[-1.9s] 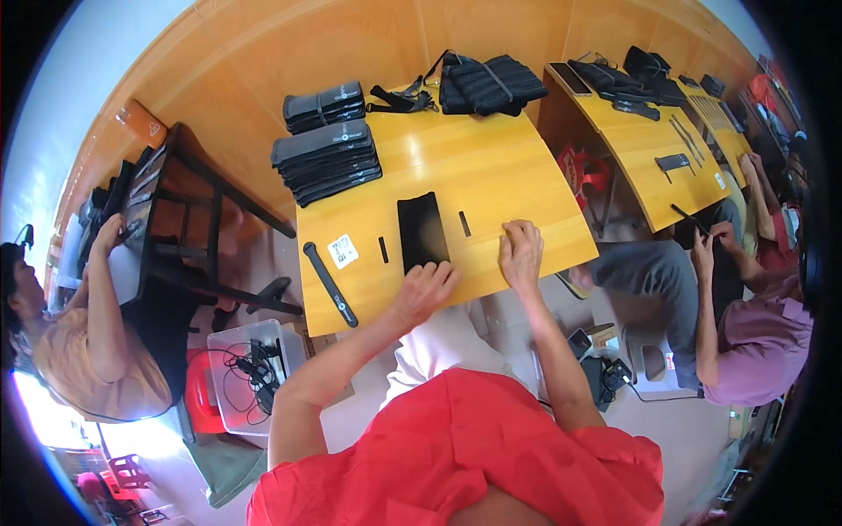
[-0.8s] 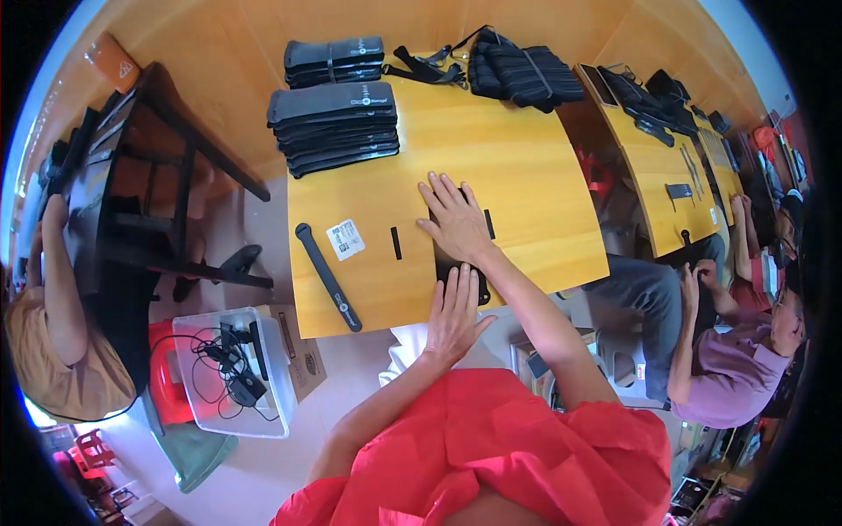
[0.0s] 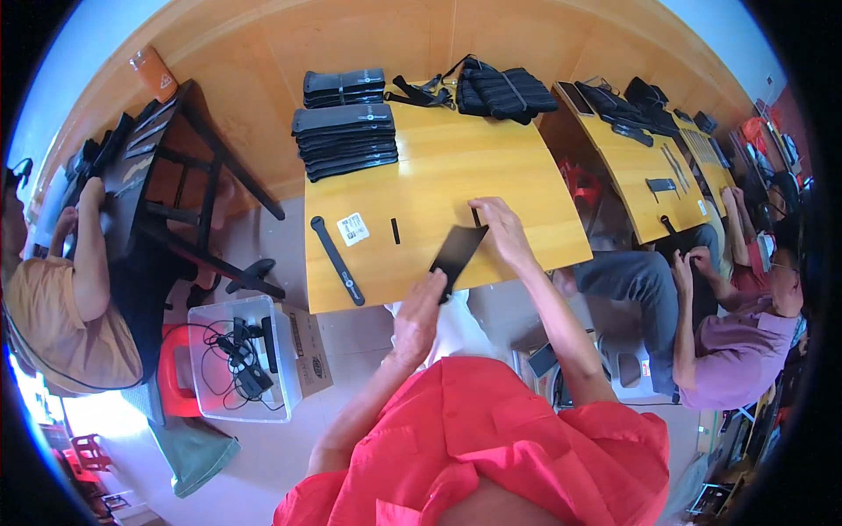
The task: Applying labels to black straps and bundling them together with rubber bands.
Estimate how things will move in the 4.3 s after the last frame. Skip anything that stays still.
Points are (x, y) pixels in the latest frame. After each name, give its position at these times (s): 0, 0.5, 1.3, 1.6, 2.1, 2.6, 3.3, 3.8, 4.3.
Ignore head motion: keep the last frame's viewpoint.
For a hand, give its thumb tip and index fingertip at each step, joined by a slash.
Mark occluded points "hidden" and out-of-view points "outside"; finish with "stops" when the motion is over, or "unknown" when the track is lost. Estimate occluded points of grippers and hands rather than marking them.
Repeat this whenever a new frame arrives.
flat black fabric sleeve: (454, 260) (455, 290) (382, 193) (345, 99) (342, 113) (343, 122) (341, 127) (339, 118) (339, 118)
left hand: (435, 301)/(439, 277) (398, 323)/(428, 295) (336, 212)/(340, 207) (301, 115)/(301, 115) (305, 128)/(295, 121) (305, 141)/(299, 127) (309, 166)/(302, 160) (347, 175)/(351, 177) (330, 182)/(331, 183)
right hand: (486, 205)/(474, 204) (506, 254)/(486, 260) (454, 186)/(455, 191) (401, 98)/(401, 92) (392, 111)/(394, 97) (389, 117)/(394, 105) (364, 162)/(339, 116) (367, 158)/(343, 114) (374, 154)/(344, 105)

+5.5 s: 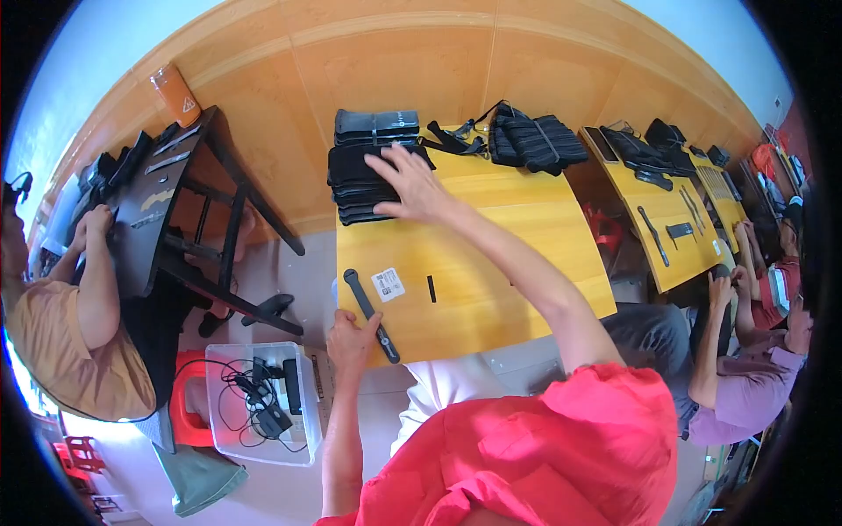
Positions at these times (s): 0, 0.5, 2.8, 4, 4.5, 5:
black strap with white logo: (370, 316) (356, 320) (358, 317) (365, 309) (436, 306) (474, 260)
left hand: (372, 316)/(352, 320) (356, 321)/(353, 327) (368, 333)/(355, 333) (371, 333)/(359, 331) (436, 316)/(424, 307) (443, 299)/(432, 288)
right hand: (382, 211)/(373, 160) (507, 315)/(510, 297) unknown

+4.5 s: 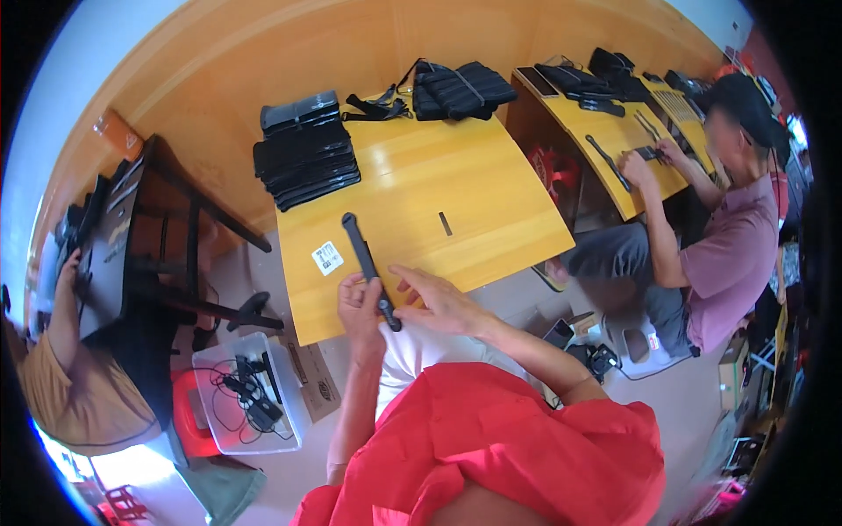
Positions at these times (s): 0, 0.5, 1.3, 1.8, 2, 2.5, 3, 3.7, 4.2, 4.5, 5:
black strap with white logo: (370, 271) (402, 220) (399, 138) stops
banded bundle of black fabric sleeves: (471, 89) (471, 89) (471, 89) (469, 86) (471, 90) (472, 94) (481, 70) (443, 234) (431, 271) (399, 269) (484, 235)
left hand: (374, 281)/(362, 275) (378, 263)/(367, 254) (338, 287)/(315, 275) (338, 290)/(313, 277) (337, 292)/(313, 278) (339, 293)/(315, 279) (343, 288)/(316, 276) (343, 244)/(348, 212) (409, 296)/(399, 273) (391, 290)/(385, 273) (448, 299)/(409, 262)
right hand: (405, 303)/(396, 263) (430, 248)/(422, 220) (423, 153)/(424, 143) (462, 101)/(465, 95) (473, 93)/(475, 86) (467, 85)/(466, 84) (490, 61)/(497, 60) (493, 193)/(478, 164) (449, 229)/(430, 225) (468, 239)/(434, 232) (500, 264)/(497, 225)

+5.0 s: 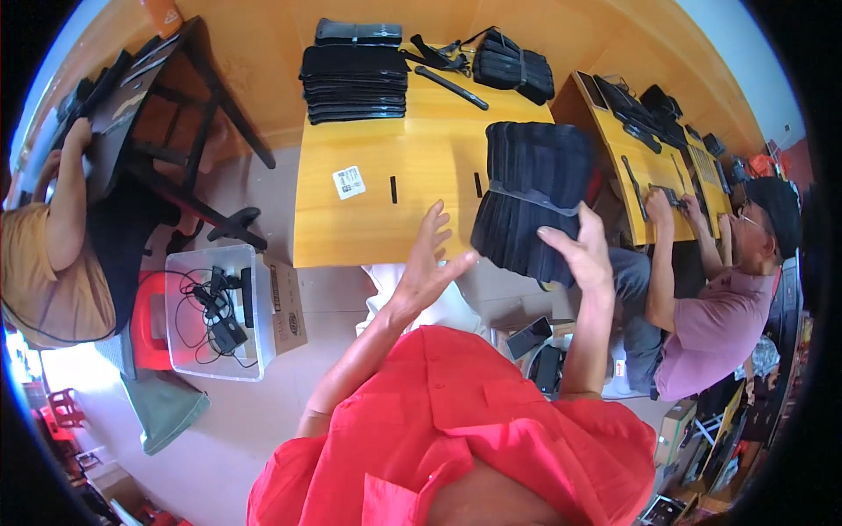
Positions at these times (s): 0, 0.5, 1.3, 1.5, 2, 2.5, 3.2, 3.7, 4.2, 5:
banded bundle of black fabric sleeves: (531, 201) (443, 202) (470, 214) (479, 216) (562, 185) (554, 223) (552, 209) (546, 210) stops
left hand: (478, 253)/(440, 208) (425, 226)/(430, 205) (445, 245)/(447, 207) (431, 214)/(443, 203) (499, 159)/(534, 172) (516, 217)/(512, 203) (548, 222)/(556, 200) (543, 231)/(549, 208) unknown
right hand: (538, 234)/(543, 197) (482, 270)/(479, 249) (522, 246)/(523, 204) (523, 263)/(525, 216) (569, 234)/(577, 213) (541, 264)/(556, 248) (573, 212)/(577, 208) (557, 205)/(561, 201) (562, 202)/(564, 200) (586, 199)/(580, 197)

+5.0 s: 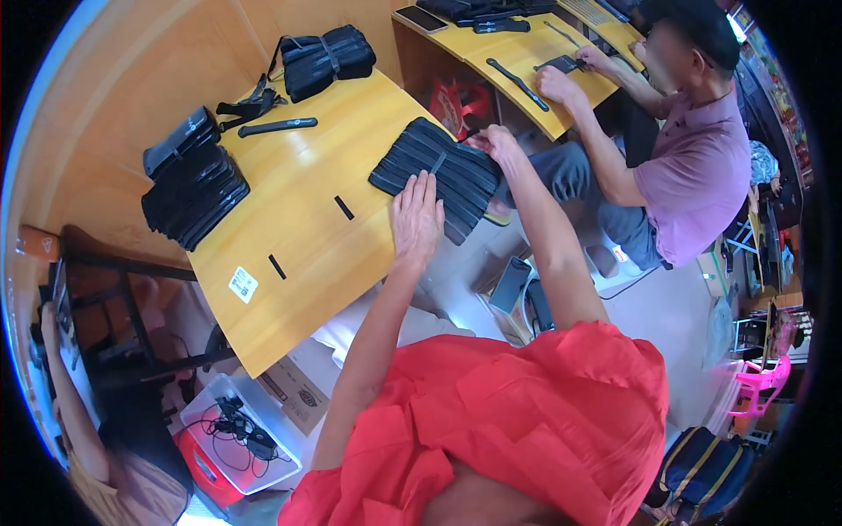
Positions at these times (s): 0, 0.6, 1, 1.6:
left hand: (439, 203)/(430, 175) (432, 188)/(426, 178) (425, 178)/(419, 176) (429, 178)/(430, 173)
right hand: (480, 128)/(473, 129) (479, 168)/(488, 155) (478, 170)/(488, 156) (449, 151)/(453, 141)

